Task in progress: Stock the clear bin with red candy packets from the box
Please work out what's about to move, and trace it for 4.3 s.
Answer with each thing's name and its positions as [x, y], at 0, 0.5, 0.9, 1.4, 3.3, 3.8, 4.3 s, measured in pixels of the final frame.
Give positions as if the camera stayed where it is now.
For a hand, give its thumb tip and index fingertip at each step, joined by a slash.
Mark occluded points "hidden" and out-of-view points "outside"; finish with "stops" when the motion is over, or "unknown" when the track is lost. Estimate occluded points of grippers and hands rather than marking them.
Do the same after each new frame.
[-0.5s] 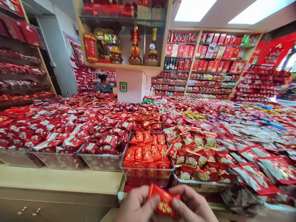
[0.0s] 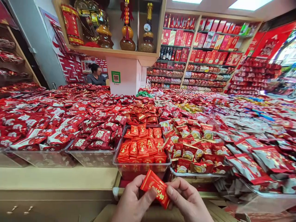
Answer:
red candy packet with gold lettering: [156, 189] [152, 196] [155, 195] [154, 193] hidden hidden hidden
left hand: [158, 188]/[157, 189] [157, 195]/[151, 178] [154, 192]/[142, 167] [145, 183]/[142, 172] [161, 210]/[162, 206] [159, 211]/[160, 205] [145, 186]/[162, 202]
right hand: [169, 190]/[169, 195] [164, 209]/[159, 207] [163, 204]/[164, 202] unknown

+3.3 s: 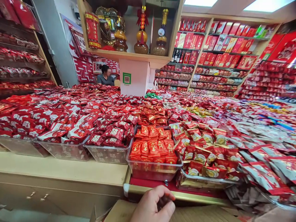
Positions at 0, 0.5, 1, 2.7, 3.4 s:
red candy packet with gold lettering: hidden hidden outside [157, 188] [146, 181]
left hand: [175, 209]/[175, 205] [172, 209]/[173, 204] [160, 183]/[176, 201] [158, 189]/[154, 176] [145, 179]/[139, 168]

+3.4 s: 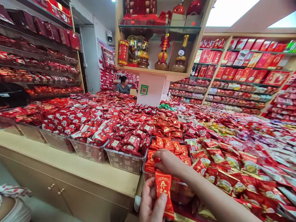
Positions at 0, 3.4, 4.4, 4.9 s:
left hand: [164, 190]/[156, 178] [190, 219]/[184, 215] outside/[187, 218] [200, 199]/[213, 214]

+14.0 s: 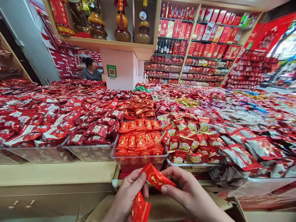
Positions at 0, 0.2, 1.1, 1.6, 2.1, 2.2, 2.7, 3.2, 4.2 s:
red candy packet with gold lettering: [157, 178] [156, 185] [150, 175] [118, 146] [119, 144] [117, 143] hidden hidden hidden
red candy packet with gold lettering: [140, 209] [138, 209] [142, 218] [116, 200] [123, 213] [122, 209] [127, 199] [139, 177] [130, 140]
left hand: [147, 171]/[152, 170] [148, 177]/[153, 176] [152, 183]/[154, 179] [120, 171]/[126, 170] [129, 177]/[132, 177] [127, 175]/[130, 175] [116, 169]/[124, 168] [136, 182]/[137, 172] [118, 155]/[124, 144]
right hand: [161, 187]/[159, 181] [169, 182]/[161, 182] [157, 197]/[147, 186] [126, 149]/[123, 149] [118, 149]/[121, 148] [118, 147]/[121, 148] [126, 204]/[134, 199] [141, 188]/[141, 184] [136, 148]/[134, 149]

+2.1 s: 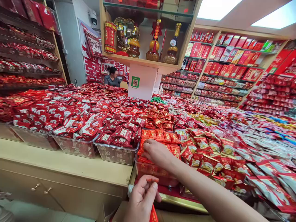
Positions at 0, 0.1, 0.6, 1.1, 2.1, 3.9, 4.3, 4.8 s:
red candy packet with gold lettering: [153, 215] [152, 211] [156, 203] [167, 184] [156, 146] hidden hidden hidden
red candy packet with gold lettering: hidden hidden hidden hidden hidden hidden [188, 194] [189, 203]
left hand: [158, 181]/[159, 182] [156, 179]/[156, 180] [146, 171]/[150, 173] [168, 188]/[164, 179] [148, 159]/[152, 149] outside/[200, 208] [189, 188]/[183, 173] [195, 208]/[190, 197]
right hand: [143, 153]/[145, 152] [144, 151]/[146, 152] [157, 207]/[161, 204] [168, 195]/[169, 191] [162, 155]/[159, 156] outside [197, 181]/[192, 181] [195, 196]/[191, 198]

